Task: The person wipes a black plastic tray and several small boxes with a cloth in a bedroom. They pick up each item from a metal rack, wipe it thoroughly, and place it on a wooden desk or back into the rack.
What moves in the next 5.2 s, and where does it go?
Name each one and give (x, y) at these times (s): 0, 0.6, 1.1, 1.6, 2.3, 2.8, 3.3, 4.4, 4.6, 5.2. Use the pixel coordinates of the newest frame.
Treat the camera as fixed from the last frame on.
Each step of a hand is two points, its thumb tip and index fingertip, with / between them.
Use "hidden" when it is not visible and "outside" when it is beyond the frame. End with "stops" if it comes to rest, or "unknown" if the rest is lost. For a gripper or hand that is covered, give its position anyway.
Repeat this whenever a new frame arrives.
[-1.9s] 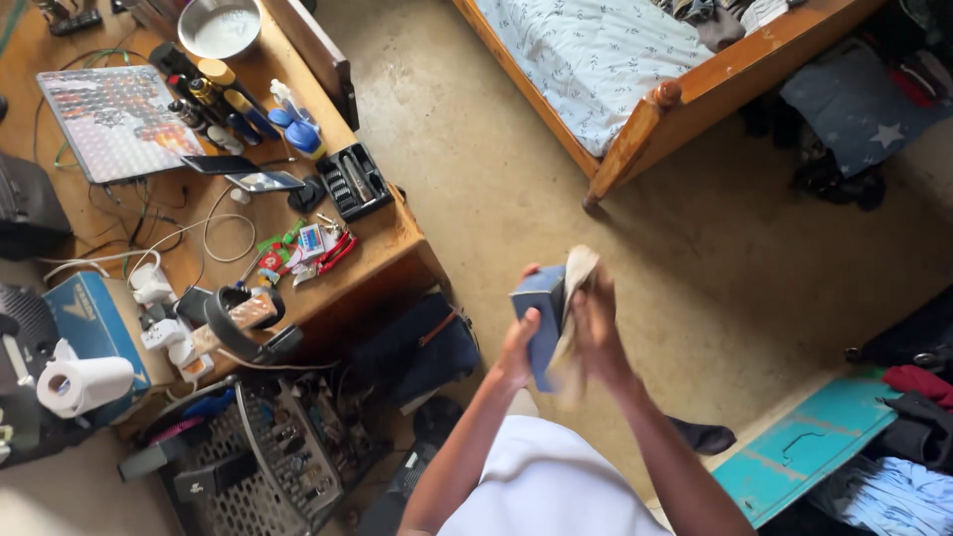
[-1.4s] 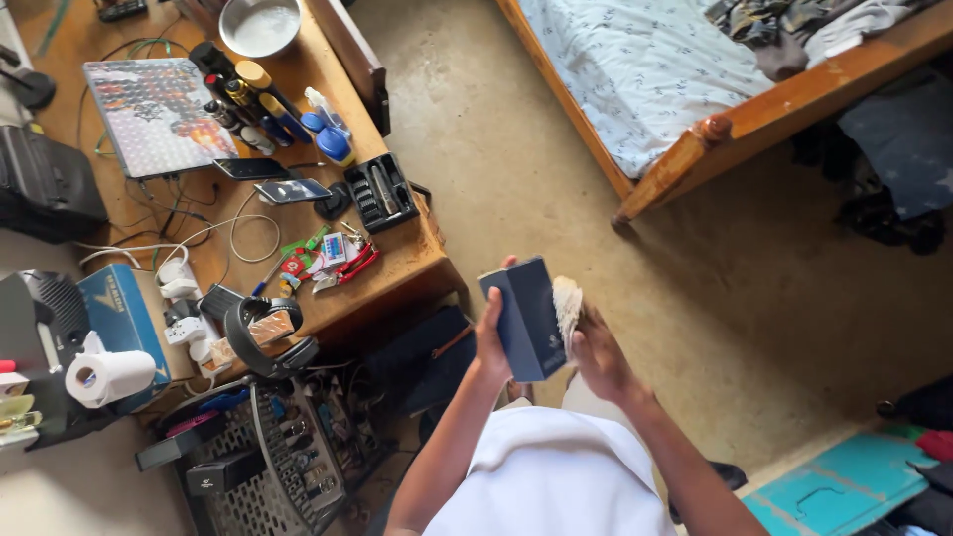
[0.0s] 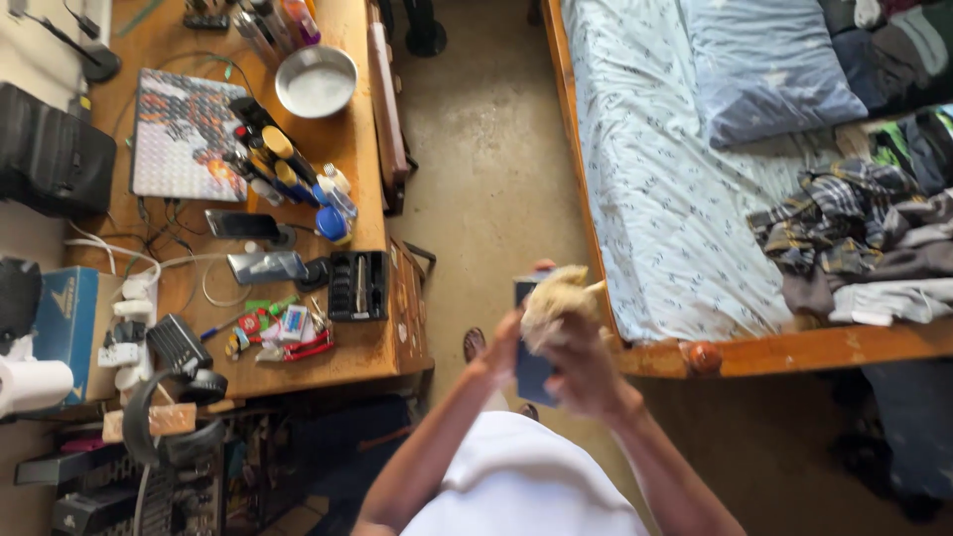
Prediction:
blue perfume box: (533, 339) (456, 176) (458, 123) (493, 65) (494, 23) outside outside outside outside outside
beige cloth: (561, 305) (510, 208) (505, 142) (540, 61) (525, 9) (474, 29) outside outside outside outside
left hand: (522, 295)/(543, 263) (414, 157)/(447, 140) (416, 115)/(450, 101) (451, 59)/(461, 46) (481, 1)/(464, 1) outside outside outside outside outside
right hand: (545, 378)/(531, 333) (482, 264)/(482, 229) (486, 189)/(485, 165) (547, 79)/(539, 63) (527, 37)/(518, 12) (487, 48)/(471, 26) outside outside outside outside

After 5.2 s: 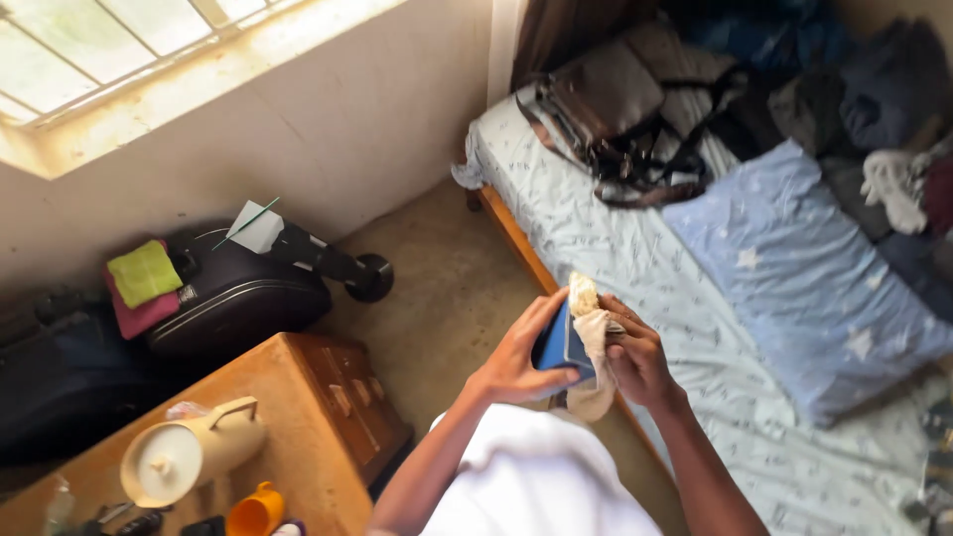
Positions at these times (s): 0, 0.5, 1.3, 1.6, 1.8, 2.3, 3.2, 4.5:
blue perfume box: (560, 342) (514, 349) (510, 410) (518, 399) (513, 377) (522, 364) (506, 347) (543, 349)
beige cloth: (588, 335) (540, 355) (539, 368) (564, 356) (570, 367) (570, 385) (531, 401) (593, 381)
left hand: (578, 379)/(568, 290) (532, 383)/(541, 300) (539, 414)/(551, 334) (514, 425)/(543, 352) (487, 394)/(543, 331) (524, 376)/(516, 317) (483, 306)/(509, 305) (524, 329)/(509, 302)
right hand: (606, 358)/(585, 340) (541, 387)/(541, 374) (560, 399)/(551, 382) (577, 388)/(566, 379) (573, 391)/(565, 373) (536, 400)/(558, 374) (503, 426)/(514, 404) (567, 382)/(593, 358)

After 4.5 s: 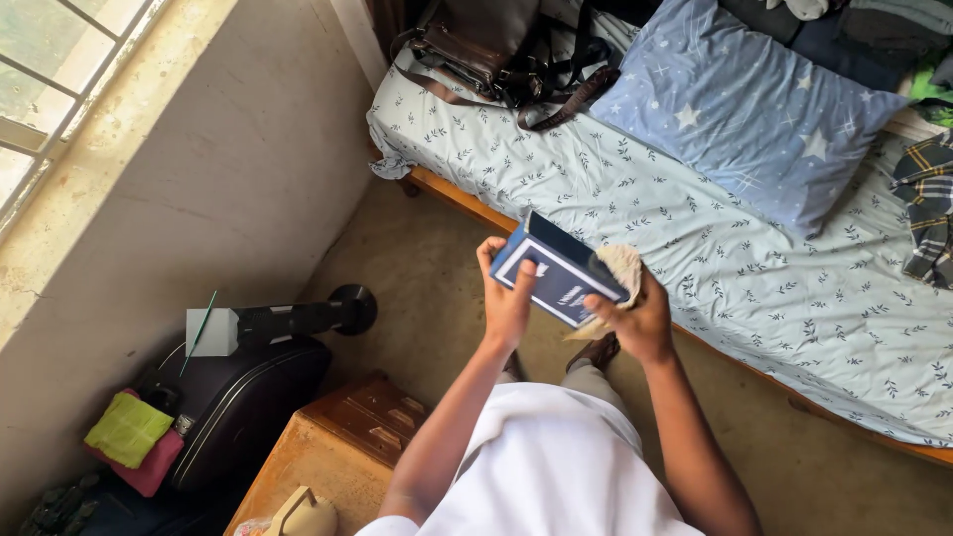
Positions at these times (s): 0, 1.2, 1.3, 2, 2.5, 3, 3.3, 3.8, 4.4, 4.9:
blue perfume box: (557, 274) (528, 303) (535, 303) (552, 326) (574, 299) (658, 302) (721, 315) (831, 373) outside outside
beige cloth: (616, 280) (579, 306) (588, 309) (595, 299) (621, 345) (681, 345) (756, 327) (773, 431) (905, 499) outside
left hand: (531, 264)/(505, 245) (495, 290)/(519, 241) (492, 286)/(522, 238) (544, 286)/(545, 260) (542, 263)/(575, 250) (642, 258)/(665, 238) (724, 281)/(745, 274) (848, 302)/(874, 332) outside outside
right hand: (593, 293)/(607, 258) (575, 336)/(569, 318) (583, 329)/(577, 314) (585, 317)/(590, 287) (596, 372)/(606, 337) (662, 367)/(669, 338) (723, 350)/(751, 309) (791, 422)/(804, 407) (897, 492)/(897, 486) outside

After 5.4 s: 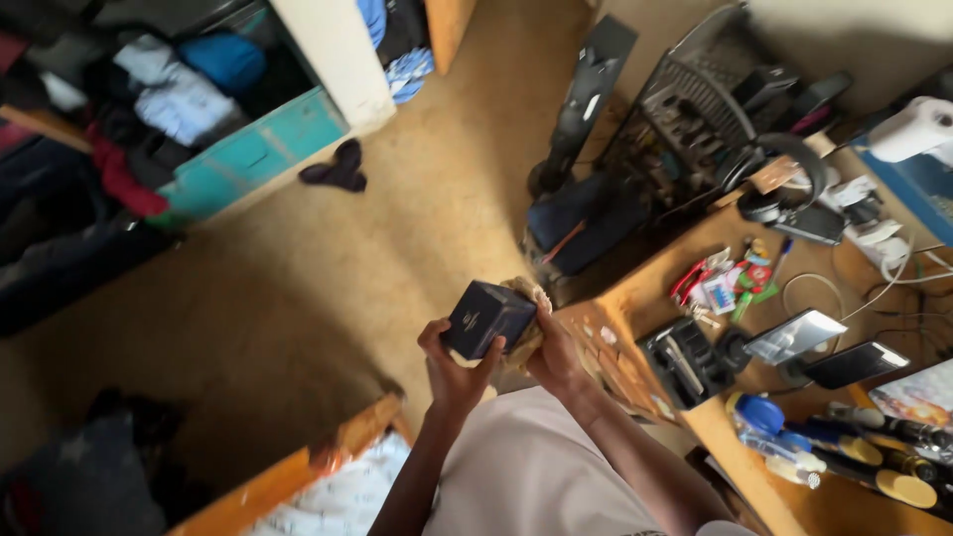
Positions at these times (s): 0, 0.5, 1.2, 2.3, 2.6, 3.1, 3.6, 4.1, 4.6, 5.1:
blue perfume box: (488, 320) (516, 115) outside outside outside outside outside outside (847, 5) (832, 10)
beige cloth: (529, 310) (557, 127) outside outside outside outside outside (783, 30) (794, 56) (780, 60)
small black box with white logo: (759, 91) (759, 91) (759, 91) (759, 91) (759, 91) (759, 91) (759, 91) (727, 63) (736, 46) (749, 35)
left hand: (496, 342)/(440, 322) (502, 167)/(475, 139) outside outside outside outside outside (750, 40)/(764, 60) (739, 31)/(756, 49) (731, 31)/(772, 35)
right hand: (543, 305)/(516, 296) (549, 145)/(547, 131) outside outside outside outside outside (778, 7)/(787, 27) (785, 34)/(799, 52) (766, 35)/(782, 56)

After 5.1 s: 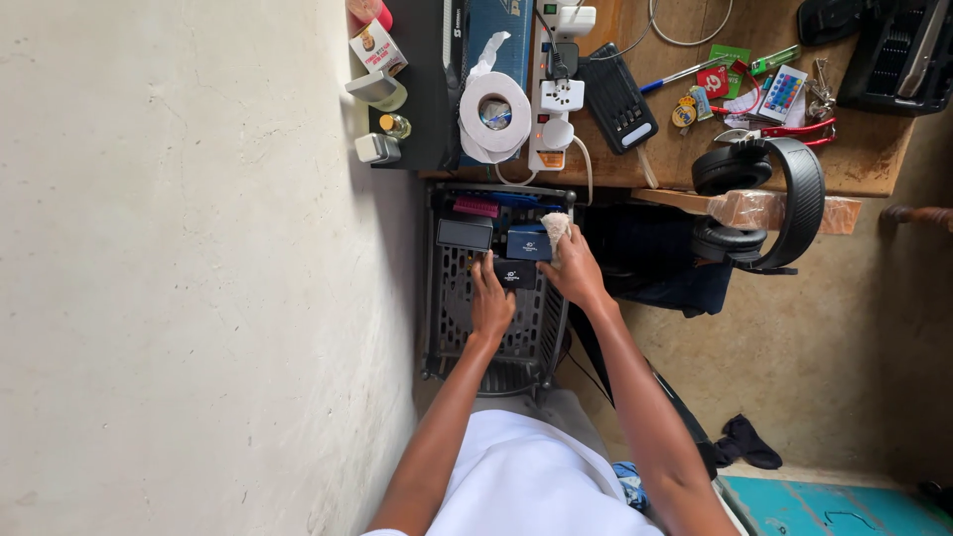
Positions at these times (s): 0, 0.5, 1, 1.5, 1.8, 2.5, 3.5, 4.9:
beige cloth: (555, 228) (583, 303) (545, 333) (506, 284) (517, 278) (485, 266) (485, 262) (553, 310)
small black box with white logo: (514, 274) (511, 276) (511, 276) (518, 260) (517, 258) (487, 239) (477, 217) (498, 215)
dark grey Royal Black box: (465, 234) (465, 234) (471, 237) (467, 240) (469, 234) (444, 244) (450, 280) (529, 322)
left hand: (509, 289)/(487, 250) (460, 261)/(460, 225) (453, 254)/(462, 223) (449, 260)/(460, 228) (447, 256)/(458, 224) (430, 280)/(430, 241) (434, 313)/(434, 275) (502, 219)/(477, 194)
right hand: (541, 266)/(551, 231) (592, 316)/(580, 297) (543, 321)/(539, 314) (522, 254)/(508, 259) (524, 254)/(539, 247) (488, 239)/(475, 247) (487, 235)/(481, 251) (532, 343)/(547, 310)

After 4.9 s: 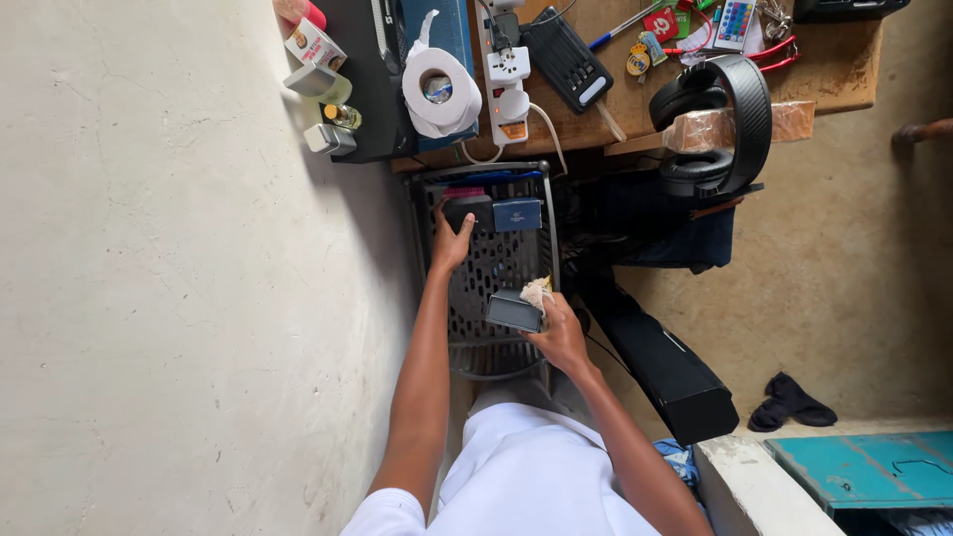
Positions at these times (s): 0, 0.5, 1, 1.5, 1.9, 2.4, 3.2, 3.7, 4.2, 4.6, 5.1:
beige cloth: (536, 293) (543, 298) (600, 329) (827, 440) (876, 502) outside (696, 452) outside outside (807, 519) outside
small black box with white logo: (469, 213) (469, 217) (475, 236) stops
dark grey Royal Black box: (515, 311) (523, 318) (568, 353) (625, 396) (736, 504) (699, 516) (641, 531) outside (644, 523) outside outside
left hand: (473, 215)/(446, 196) (463, 215)/(432, 209) (535, 352)/(538, 307) (603, 397)/(594, 361) (737, 494)/(719, 461) (647, 495)/(693, 455) (604, 523)/(644, 477) outside/(638, 508) outside/(646, 488) outside outside
right hand: (521, 331)/(530, 295) (523, 339)/(534, 303) (576, 378)/(584, 330) (785, 485)/(778, 437) outside/(824, 515) outside (692, 498)/(682, 474) outside outside outside/(780, 526) outside

